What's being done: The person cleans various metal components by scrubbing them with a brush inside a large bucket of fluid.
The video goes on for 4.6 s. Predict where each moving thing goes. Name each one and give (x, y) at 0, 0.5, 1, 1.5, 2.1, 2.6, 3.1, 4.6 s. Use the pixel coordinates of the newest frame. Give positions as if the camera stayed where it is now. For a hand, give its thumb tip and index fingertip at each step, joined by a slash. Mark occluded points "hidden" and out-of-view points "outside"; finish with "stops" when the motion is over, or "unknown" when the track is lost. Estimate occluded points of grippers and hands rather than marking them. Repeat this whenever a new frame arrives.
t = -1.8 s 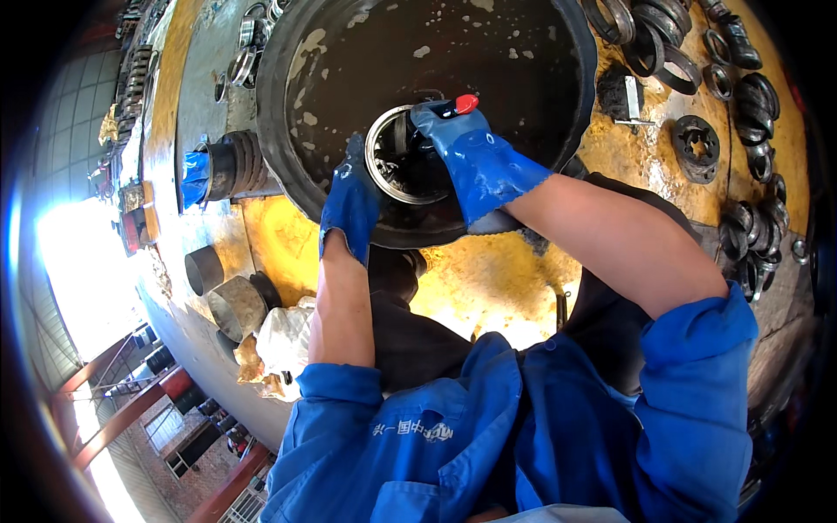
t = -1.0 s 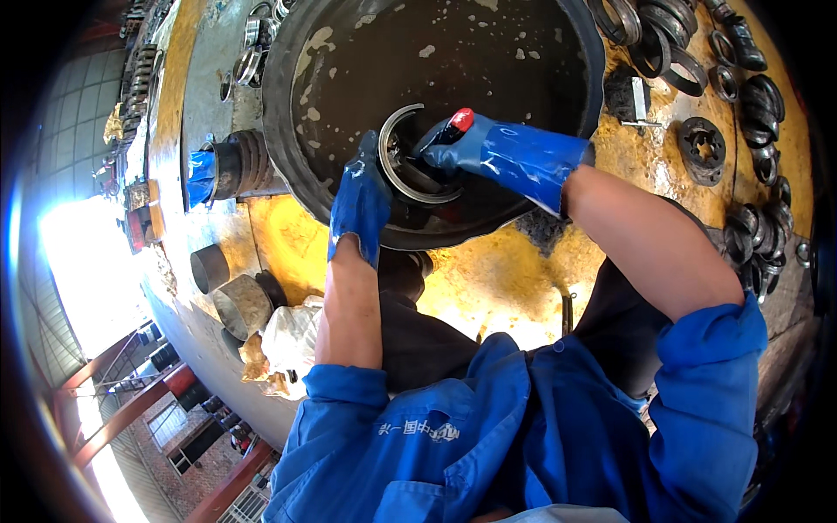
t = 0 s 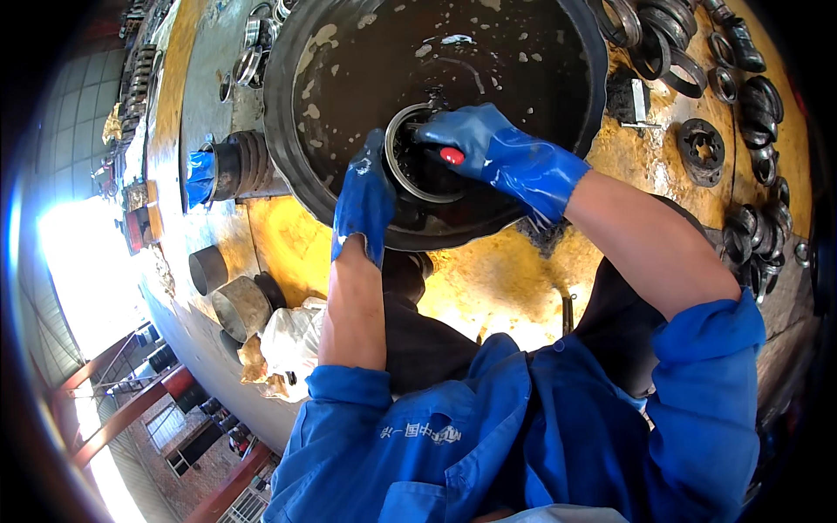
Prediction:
left hand: (377, 166)/(387, 141) (375, 143)/(388, 140) (382, 159)/(387, 142) (373, 140)/(391, 137) (376, 141)/(391, 142) (371, 141)/(388, 140) (373, 140)/(389, 135) (372, 133)/(397, 133)
right hand: (441, 153)/(418, 136) (439, 155)/(408, 146) (442, 154)/(425, 139) (435, 147)/(421, 130) (433, 116)/(445, 134) (412, 141)/(411, 144) (443, 153)/(428, 145) (435, 147)/(418, 129)

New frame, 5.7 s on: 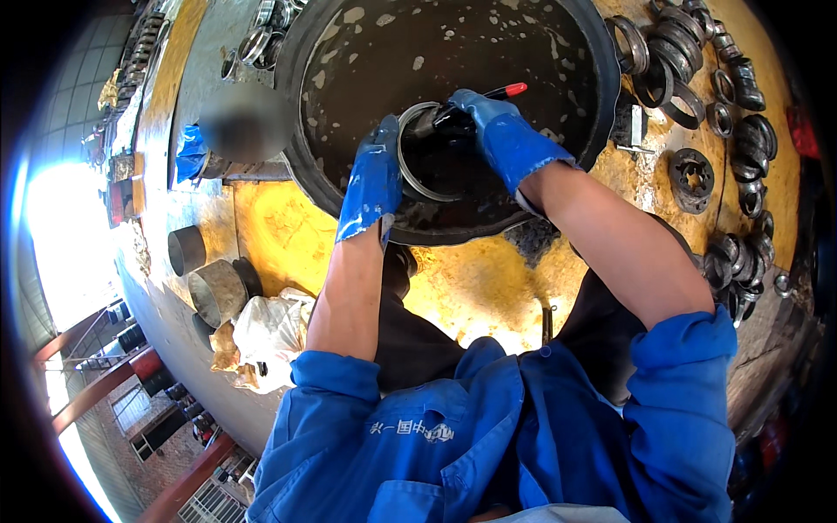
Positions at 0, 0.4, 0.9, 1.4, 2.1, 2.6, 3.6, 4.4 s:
paintbrush with red-tipped black handle: (460, 110) (449, 128) (458, 159) (486, 103) (498, 97) (517, 79) (497, 61) (493, 63)
thick steel ring with notched face: (438, 152) (437, 152) (452, 157) (447, 148) (453, 149) (447, 102) (436, 95) (445, 96)
left hand: (389, 119)/(408, 122) (390, 118)/(406, 124) (429, 119)/(431, 114) (418, 122)/(439, 115) (425, 116)/(458, 121) (486, 118)/(459, 115) (503, 135)/(455, 108) (510, 129)/(459, 103)
right hand: (457, 97)/(455, 105) (431, 124)/(426, 127) (460, 161)/(446, 152) (473, 106)/(462, 95) (491, 101)/(484, 89) (489, 83)/(489, 74) (508, 48)/(476, 52) (512, 46)/(483, 52)

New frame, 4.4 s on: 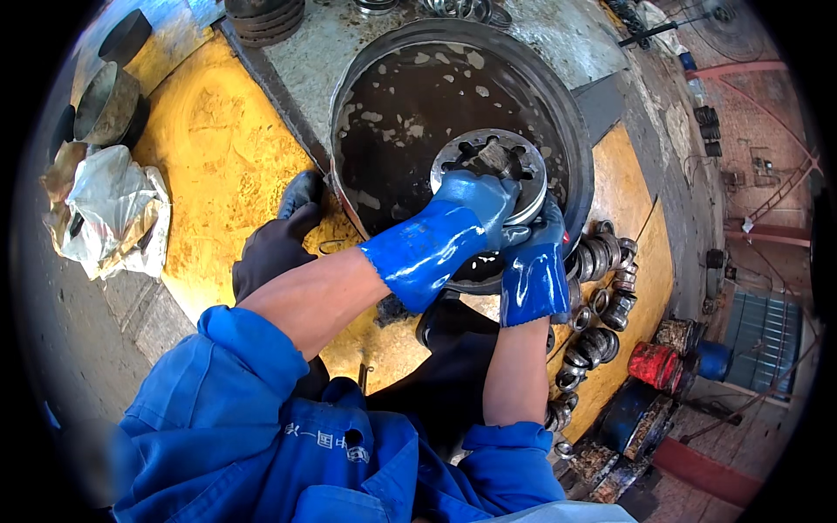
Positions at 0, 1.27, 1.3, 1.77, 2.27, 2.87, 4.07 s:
paintbrush with red-tipped black handle: (527, 190) (524, 188) (524, 188) (526, 189) (525, 187) (526, 188) (537, 209)
left hand: (521, 237)/(497, 192) (523, 235)/(498, 195) (523, 235)/(498, 195) (524, 235)/(499, 195) (522, 236)/(498, 195) (522, 234)/(498, 194) (516, 214)/(491, 182)

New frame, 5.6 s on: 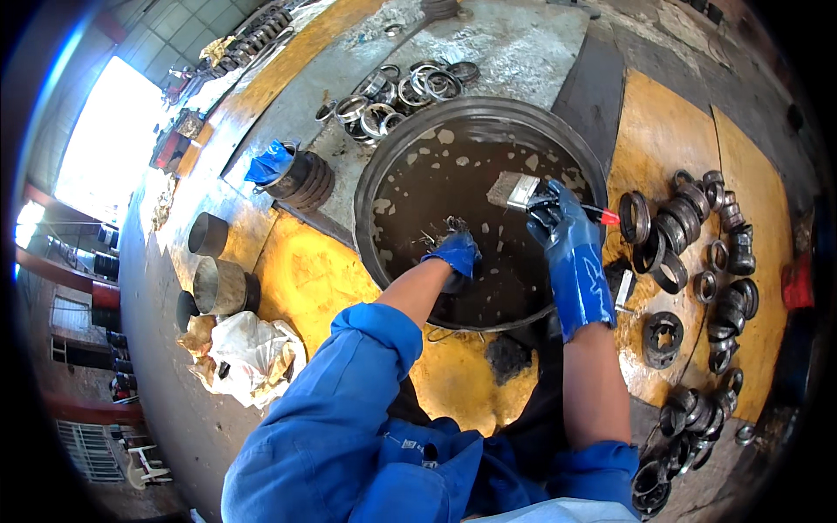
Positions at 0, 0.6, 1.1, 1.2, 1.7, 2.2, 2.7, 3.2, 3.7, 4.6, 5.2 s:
paintbrush with red-tipped black handle: (549, 201) (573, 202) (586, 198) (588, 198) (594, 200) (612, 206) (611, 205) (598, 188) (601, 179) (622, 189) (603, 194)
left hand: (484, 261)/(482, 256) (484, 279)/(482, 280) (473, 246)/(471, 242) (476, 234)/(473, 228) (439, 200)/(436, 199) (490, 186)/(484, 179) (546, 205)/(542, 201) (526, 269)/(526, 264) (486, 255)/(485, 251) (481, 269)/(483, 265) (474, 269)/(475, 258)
right hand: (571, 191)/(562, 189) (590, 190)/(577, 185) (597, 189)/(583, 187) (599, 191)/(585, 189) (603, 194)/(589, 196) (615, 198)/(602, 203) (614, 192)/(603, 201) (600, 178)/(589, 188) (599, 174)/(588, 184) (607, 189)/(593, 194) (614, 205)/(599, 207)

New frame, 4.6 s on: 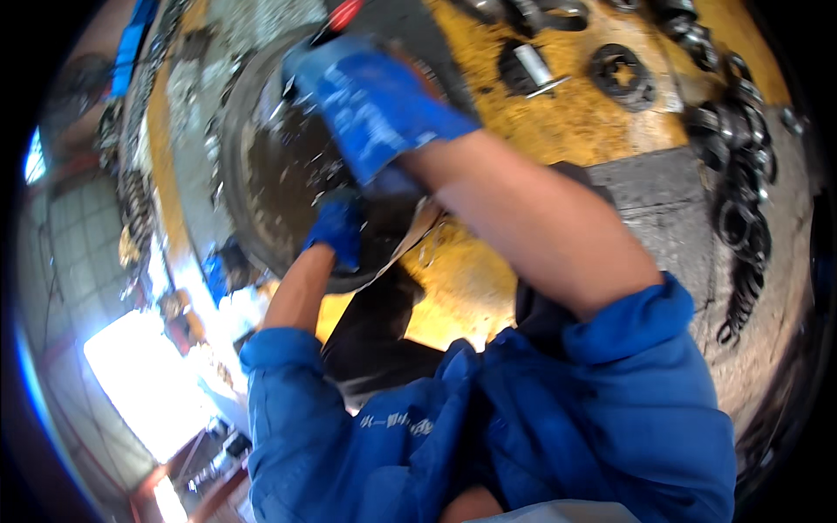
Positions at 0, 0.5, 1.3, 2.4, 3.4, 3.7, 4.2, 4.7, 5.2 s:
paintbrush with red-tipped black handle: (311, 50) (297, 83) (316, 119) (345, 229) (369, 233) (373, 221) (339, 153) (314, 185) (306, 202)
smooth steel bearing ring: hidden hidden (365, 221) (353, 216) (358, 215) (364, 210) (331, 207) (308, 200) (308, 201)
left hand: (363, 210)/(364, 202) (354, 220)/(349, 209) (380, 224)/(375, 207) (333, 220)/(331, 209) (331, 215)/(334, 205) (340, 205)/(351, 208) (318, 214)/(314, 202) (296, 204)/(278, 195) (302, 202)/(280, 197)
right hand: (290, 78)/(301, 89) (310, 77)/(317, 89) (304, 118)/(318, 120) (367, 229)/(337, 236) (395, 237)/(371, 240) (385, 215)/(370, 216) (326, 165)/(340, 154) (300, 186)/(308, 186) (300, 202)/(293, 191)

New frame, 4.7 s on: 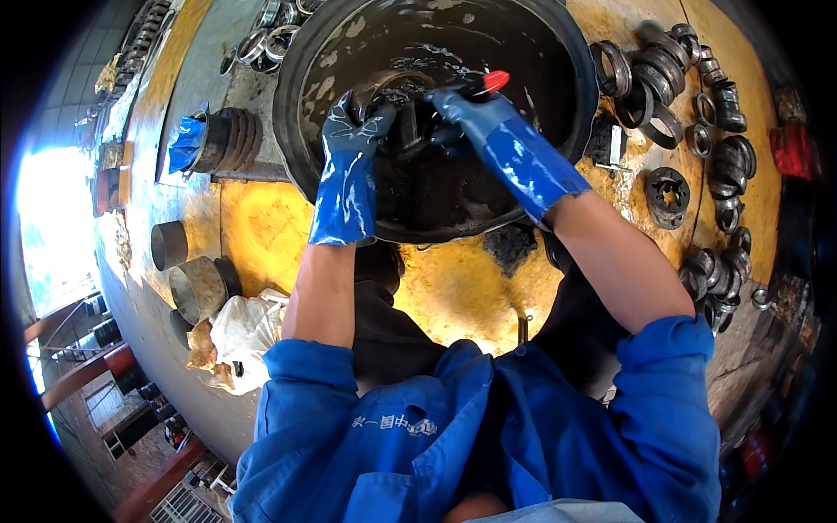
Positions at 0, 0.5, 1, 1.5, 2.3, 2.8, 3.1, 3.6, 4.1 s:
paintbrush with red-tipped black handle: (445, 107) (442, 118) (460, 102) (425, 131) (459, 77) (513, 59) (490, 50) (434, 142) (443, 146)
smooth steel bearing ring: (399, 115) (403, 116) (411, 119) (419, 130) (426, 122) (397, 105) (412, 96) (397, 95) (383, 93)
left hand: (386, 109)/(365, 88) (401, 112)/(372, 90) (394, 117)/(388, 107) (392, 141)/(401, 134) (406, 123)/(404, 103) (385, 133)/(391, 119) (407, 117)/(425, 106) (397, 122)/(418, 109) (407, 119)/(428, 106)
right hand: (434, 96)/(432, 102) (436, 112)/(435, 95) (445, 104)/(446, 97) (445, 140)/(418, 123) (450, 80)/(445, 72) (505, 48)/(502, 48) (482, 61)/(473, 41) (449, 158)/(423, 136) (452, 161)/(426, 149)

